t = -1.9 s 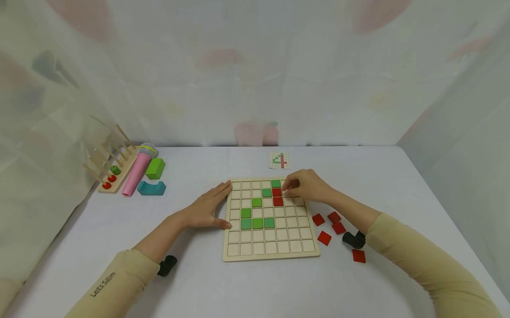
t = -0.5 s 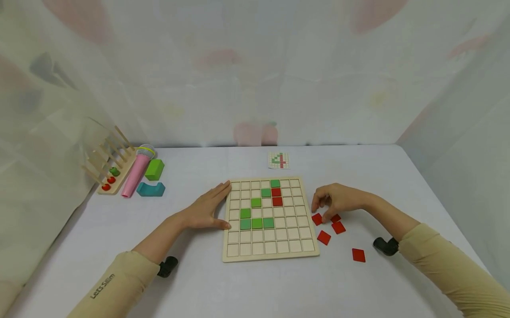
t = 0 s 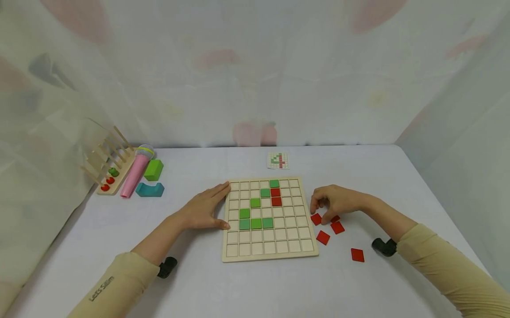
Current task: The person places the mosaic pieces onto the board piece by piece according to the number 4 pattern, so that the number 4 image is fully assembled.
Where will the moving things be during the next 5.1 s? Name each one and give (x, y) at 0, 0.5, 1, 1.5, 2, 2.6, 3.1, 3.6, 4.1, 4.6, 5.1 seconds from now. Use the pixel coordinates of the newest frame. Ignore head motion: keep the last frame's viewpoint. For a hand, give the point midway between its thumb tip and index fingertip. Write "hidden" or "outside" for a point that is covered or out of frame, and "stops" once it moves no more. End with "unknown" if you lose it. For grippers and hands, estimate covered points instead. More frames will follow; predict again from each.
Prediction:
red square mosaic tile: (316, 219) (317, 214) (316, 208) (307, 201) (289, 203) (278, 210) stops
right hand: (312, 220) (314, 216) (312, 207) (301, 200) (283, 203) (273, 208) (272, 210) (272, 210) (275, 204) (302, 192) (322, 206)

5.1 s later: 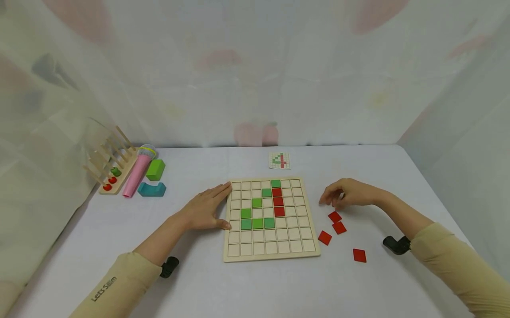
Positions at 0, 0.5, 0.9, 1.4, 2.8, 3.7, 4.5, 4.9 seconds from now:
red square mosaic tile: (335, 216) (335, 216) (335, 217) (334, 215) (311, 208) (282, 219) stops
right hand: (324, 206) (331, 218) (332, 220) (329, 217) (305, 207) (277, 217) (275, 221) (275, 222)

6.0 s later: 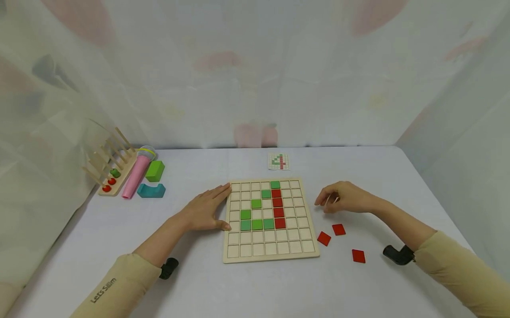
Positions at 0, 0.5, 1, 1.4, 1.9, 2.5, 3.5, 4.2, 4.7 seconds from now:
red square mosaic tile: (339, 230) (339, 230) (339, 230) (339, 230) (338, 226) (332, 218) (293, 225) (281, 234) (281, 235)
right hand: (316, 209) (330, 221) (334, 231) (333, 233) (334, 228) (327, 217) (287, 225) (276, 232) (275, 234)

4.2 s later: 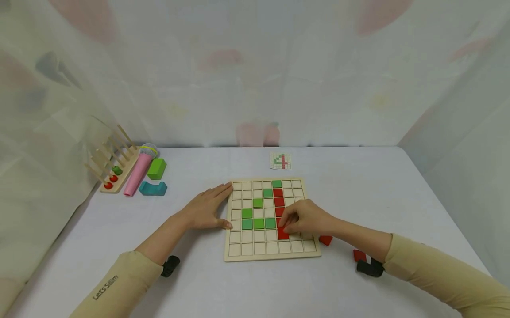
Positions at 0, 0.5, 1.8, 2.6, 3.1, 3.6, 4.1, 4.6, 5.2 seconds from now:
red square mosaic tile: (325, 240) (325, 240) (325, 240) (325, 240) (325, 234) (322, 224) (304, 226) (287, 239) (284, 247)
right hand: (277, 232) (276, 233) (318, 229) (320, 241) (322, 237) (319, 226) (298, 228) (281, 238) (280, 246)

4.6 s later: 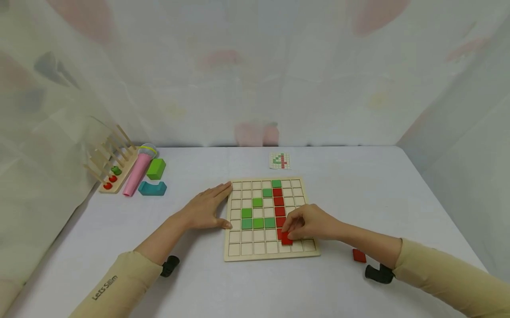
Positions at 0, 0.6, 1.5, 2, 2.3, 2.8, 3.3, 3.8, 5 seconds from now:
red square mosaic tile: (359, 255) (359, 255) (359, 255) (359, 255) (359, 255) (359, 255) (359, 255) (355, 250) (301, 217)
right hand: (281, 238) (279, 245) (284, 238) (309, 225) (327, 225) (346, 246) (353, 257) (350, 253) (294, 217)

